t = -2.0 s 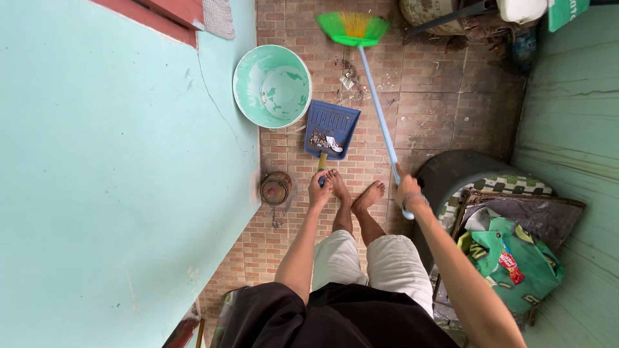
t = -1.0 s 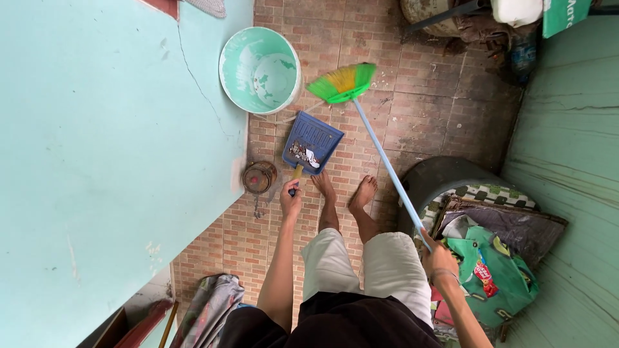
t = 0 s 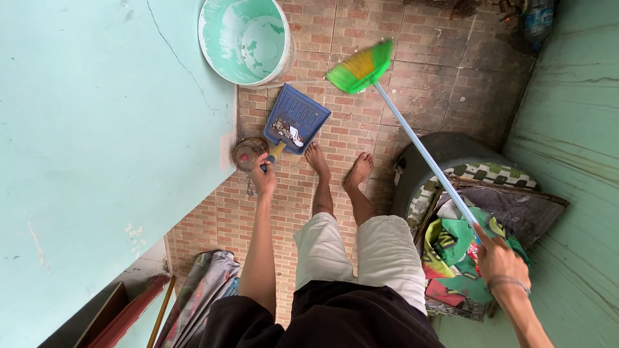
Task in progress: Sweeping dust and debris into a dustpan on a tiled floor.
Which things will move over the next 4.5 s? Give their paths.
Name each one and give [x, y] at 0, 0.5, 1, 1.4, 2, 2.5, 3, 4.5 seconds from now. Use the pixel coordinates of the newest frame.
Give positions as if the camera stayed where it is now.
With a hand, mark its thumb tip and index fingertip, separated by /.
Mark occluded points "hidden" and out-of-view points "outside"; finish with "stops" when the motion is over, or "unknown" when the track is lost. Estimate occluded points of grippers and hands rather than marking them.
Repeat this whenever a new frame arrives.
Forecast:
green broom with light blue handle: [416, 142] [452, 144] [393, 180] [422, 143] [372, 186] [400, 114] [377, 169] [389, 173]
blue dustpan with yellow handle: [293, 125] [311, 117] [323, 111] [321, 115] [311, 116] [303, 130] [298, 132] [303, 127]
left hand: [270, 163]/[266, 153] [292, 160]/[291, 146] [307, 143]/[304, 129] [290, 153]/[287, 138] [290, 153]/[285, 138] [286, 165]/[277, 151] [284, 182]/[276, 168] [295, 163]/[290, 144]
right hand: [481, 247]/[475, 224] [472, 276]/[485, 255] [439, 289]/[437, 264] [465, 281]/[470, 253] [431, 298]/[429, 272] [445, 225]/[449, 198] [450, 289]/[449, 263] [427, 284]/[433, 258]

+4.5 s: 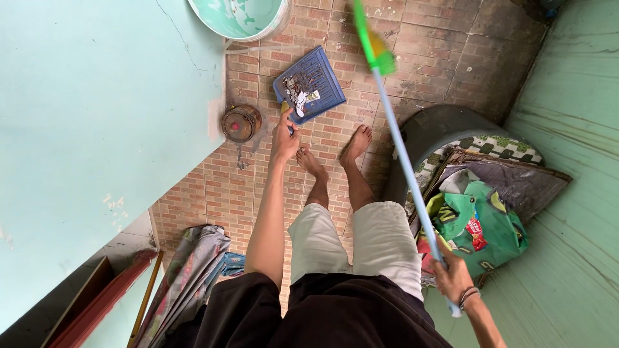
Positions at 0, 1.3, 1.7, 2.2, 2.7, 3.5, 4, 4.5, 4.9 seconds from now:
green broom with light blue handle: [399, 143] [424, 138] [427, 131] [433, 109] outside [329, 3] outside [344, 49] outside
blue dustpan with yellow handle: [306, 90] [324, 68] [321, 85] [317, 81] stops
left hand: [295, 131]/[290, 109] [304, 178]/[301, 184] [322, 168]/[321, 176] [326, 142]/[316, 129] [313, 111]/[286, 92] [233, 8]/outside [204, 28]/[208, 18] [196, 23]/[203, 15] [212, 37]/[216, 26]
right hand: [435, 259]/[441, 234] [454, 252]/[462, 230] [458, 255]/[465, 235] [465, 232]/[472, 208] [364, 88]/[374, 61] [350, 132]/[360, 105] outside [355, 171]/[365, 147] [349, 86]/[357, 61]

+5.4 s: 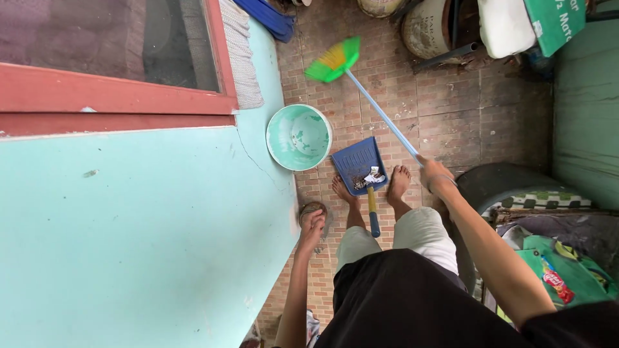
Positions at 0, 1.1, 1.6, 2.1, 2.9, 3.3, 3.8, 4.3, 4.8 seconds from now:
green broom with light blue handle: [377, 107] [379, 116] [394, 123] [385, 134] [402, 134] [441, 193] [533, 188] [390, 165] [388, 161]
left hand: [322, 219]/[321, 211] [342, 190]/[338, 179] [348, 190]/[344, 179] [331, 203]/[326, 192] [345, 206]/[341, 192] [344, 213]/[340, 200] [337, 214]/[334, 202] [318, 222]/[316, 211] [303, 214]/[300, 204]
right hand: [423, 172]/[417, 157] [436, 170]/[426, 152] [463, 196]/[455, 179] [446, 190]/[440, 173] [442, 200]/[442, 184] [492, 298]/[491, 279] [499, 254]/[513, 250] [377, 223]/[382, 219] [402, 247]/[411, 227]

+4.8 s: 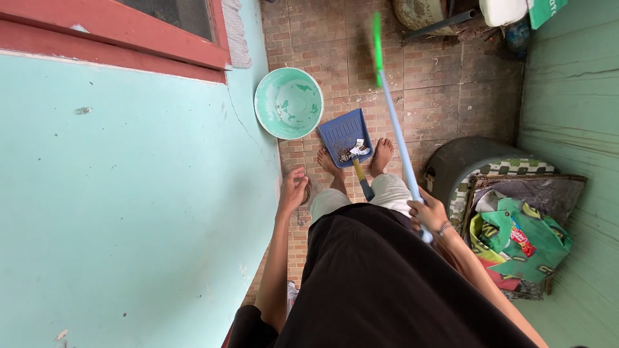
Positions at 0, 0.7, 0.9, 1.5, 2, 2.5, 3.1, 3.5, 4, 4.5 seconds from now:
green broom with light blue handle: [396, 121] [363, 105] [361, 77] [372, 105] [347, 72] [378, 129] [348, 89] [408, 116] [378, 116] [332, 114]
mint green and white bucket: [289, 103] [289, 103] [289, 103] [289, 103] [285, 104] [289, 108] [298, 125] [304, 154] [306, 196] [306, 226]
left hand: [306, 177]/[302, 167] [316, 178]/[308, 167] [315, 180]/[302, 168] [302, 134]/[299, 146] [300, 129]/[302, 138] [307, 136]/[301, 142] [309, 158]/[300, 161] [325, 180]/[318, 183] [337, 223]/[334, 222] [341, 247]/[339, 247]
right hand: [408, 203]/[414, 185] [392, 182]/[391, 165] [393, 155]/[391, 135] [396, 167]/[398, 148] [397, 139]/[393, 123] [387, 151]/[387, 149] [415, 154]/[409, 139] [490, 171]/[482, 154] [485, 104]/[467, 97] [389, 65]/[380, 64]

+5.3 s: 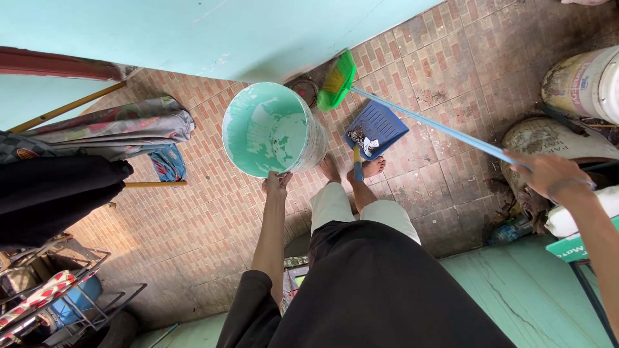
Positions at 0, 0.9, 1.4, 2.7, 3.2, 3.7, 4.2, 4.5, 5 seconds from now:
green broom with light blue handle: [426, 120] [522, 135] [467, 143] [440, 164] [442, 144] [444, 147] [465, 134] [480, 125] [404, 217]
mint green and white bucket: [272, 130] [287, 120] [314, 108] [377, 71] [360, 75] [362, 86] [360, 86] [353, 88] [353, 88]
left hand: [276, 169]/[275, 171] [286, 155]/[291, 156] [299, 142]/[300, 145] [337, 96]/[331, 81] [331, 103]/[324, 94] [337, 108]/[333, 108] [339, 117]/[322, 110] [339, 142]/[349, 122] [355, 188]/[372, 180]
right hand: [515, 165]/[508, 152] [584, 210]/[590, 196] [496, 226]/[500, 212] [415, 248]/[421, 243] [404, 227]/[412, 224] [404, 221]/[416, 213] unknown

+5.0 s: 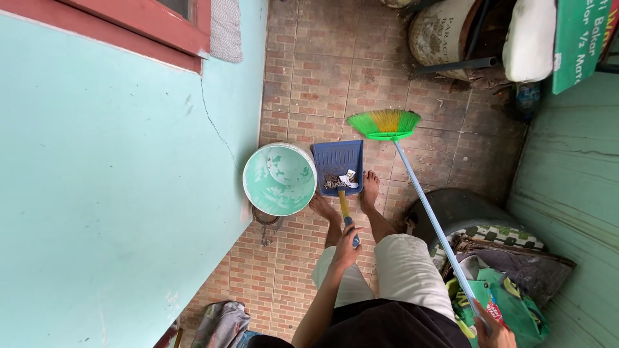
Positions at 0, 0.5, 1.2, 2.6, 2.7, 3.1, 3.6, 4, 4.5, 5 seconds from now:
green broom with light blue handle: [428, 211] [354, 106] [474, 231] [539, 268] [535, 266] [446, 243] [529, 283] [453, 247] [431, 242] [409, 237]
blue dustpan with yellow handle: [339, 174] [350, 180] [357, 182] [375, 189] [375, 192] [376, 193] [369, 197] [364, 196] [357, 202] [359, 199]
left hand: [362, 246]/[363, 227] [353, 235]/[358, 229] [353, 232]/[356, 232] [360, 243]/[365, 240] [359, 246]/[366, 244] [357, 253]/[365, 251] [351, 261]/[360, 260] [347, 260]/[355, 260] [350, 264]/[358, 264] [356, 262]/[365, 262]
right hand: [476, 315]/[477, 297] [408, 182]/[401, 166] [497, 331]/[503, 311] [482, 334]/[501, 322] [467, 304]/[488, 296] [408, 293]/[407, 280] outside/[494, 333] [413, 298]/[421, 282] unknown

